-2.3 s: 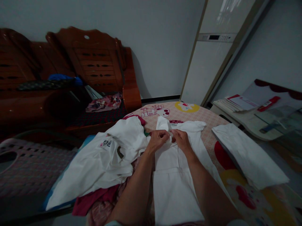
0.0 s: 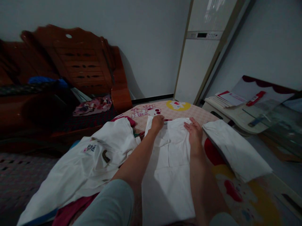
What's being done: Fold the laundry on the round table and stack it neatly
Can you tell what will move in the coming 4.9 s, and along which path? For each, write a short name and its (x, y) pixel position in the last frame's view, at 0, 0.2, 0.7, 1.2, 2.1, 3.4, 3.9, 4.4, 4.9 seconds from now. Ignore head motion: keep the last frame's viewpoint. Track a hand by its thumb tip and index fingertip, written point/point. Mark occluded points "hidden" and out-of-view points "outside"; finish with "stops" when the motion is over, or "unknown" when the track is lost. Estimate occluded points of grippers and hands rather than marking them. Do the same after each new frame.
left hand: (162, 120)/(164, 120) (165, 123)/(166, 122) (164, 120)/(167, 118) (147, 124)/(149, 121) (159, 132)/(157, 126) (155, 120)/(153, 122) (146, 124)/(146, 122) (146, 127)/(149, 123) (150, 120)/(154, 117)
right hand: (190, 123)/(191, 119) (190, 123)/(191, 118) (186, 122)/(186, 117) (181, 123)/(180, 120) (171, 129)/(170, 126) (163, 135)/(161, 130) (173, 128)/(174, 123) (174, 129)/(171, 127) (175, 130)/(173, 131)

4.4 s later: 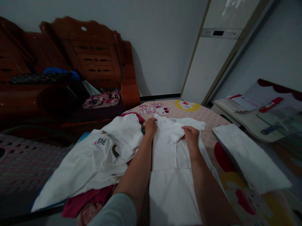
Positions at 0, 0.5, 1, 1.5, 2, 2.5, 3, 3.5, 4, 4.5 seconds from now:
left hand: (154, 124)/(157, 121) (158, 118)/(162, 115) (152, 115)/(153, 114) (156, 114)/(156, 112) (158, 119)/(159, 113) (172, 137)/(167, 126) (176, 140)/(174, 129) (177, 140)/(176, 129) (182, 143)/(182, 132) (188, 122)/(187, 126)
right hand: (184, 129)/(180, 127) (184, 130)/(181, 132) (186, 128)/(183, 126) (175, 134)/(173, 125) (176, 135)/(175, 129) (182, 137)/(178, 127) (188, 137)/(185, 137) (182, 140)/(181, 138) unknown

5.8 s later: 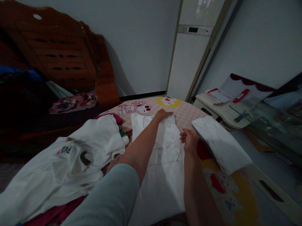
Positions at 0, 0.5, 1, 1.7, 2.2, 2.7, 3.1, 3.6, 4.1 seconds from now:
left hand: (172, 114)/(168, 116) (167, 108)/(169, 109) unknown
right hand: (185, 129)/(184, 130) (178, 131)/(175, 128) (174, 133)/(171, 131) (175, 133)/(171, 132) (173, 134)/(170, 131) (177, 130)/(174, 128) (181, 128)/(180, 126) (175, 128)/(174, 127) (176, 130)/(175, 130)

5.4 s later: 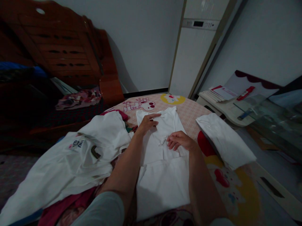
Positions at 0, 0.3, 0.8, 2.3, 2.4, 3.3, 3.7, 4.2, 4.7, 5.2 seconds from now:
left hand: (157, 124)/(159, 116) (153, 123)/(155, 117) (150, 117)/(151, 113) (162, 116)/(163, 116) (164, 116)/(163, 115) (163, 118)/(166, 113) (147, 144)/(149, 136) (148, 195)/(154, 183) (149, 194)/(153, 182) (146, 191)/(145, 174)
right hand: (169, 138)/(168, 142) (172, 132)/(170, 136) (173, 129)/(169, 130) (166, 133)/(164, 134) (167, 133)/(164, 134) (168, 130)/(165, 130) (174, 126)/(171, 124) (177, 147)/(175, 146) (179, 161)/(174, 153) (187, 179)/(183, 167)

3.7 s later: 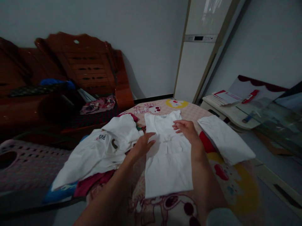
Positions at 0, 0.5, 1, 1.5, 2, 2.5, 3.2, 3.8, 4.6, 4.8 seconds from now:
left hand: (154, 141)/(156, 134) (154, 182)/(160, 173) (155, 181)/(159, 172) (153, 178)/(152, 165) (151, 175)/(147, 175) (153, 180)/(151, 181) (146, 182)/(148, 173) (145, 180)/(146, 168) (144, 179)/(147, 171) (145, 179)/(147, 172)
right hand: (176, 124)/(174, 123) (180, 144)/(178, 144) (181, 154)/(177, 148) (188, 172)/(185, 162) (188, 174)/(186, 165) (188, 183)/(183, 174) (197, 182)/(192, 182) stops

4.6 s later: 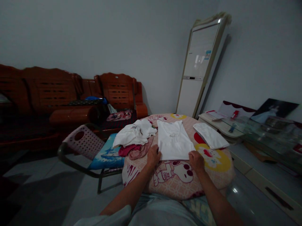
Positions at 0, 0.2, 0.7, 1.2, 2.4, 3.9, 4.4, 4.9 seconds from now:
left hand: (158, 153)/(160, 149) (158, 153)/(160, 149) (159, 152)/(160, 152) (159, 152)/(160, 151) (159, 152)/(160, 150) (163, 146)/(164, 142) (164, 146)/(165, 144) (162, 130)/(164, 130)
right hand: (191, 154)/(189, 157) (191, 154)/(189, 157) (191, 154)/(189, 157) (191, 154)/(189, 157) (191, 154)/(189, 157) (189, 145)/(183, 143) (190, 146)/(189, 145) (189, 129)/(187, 129)

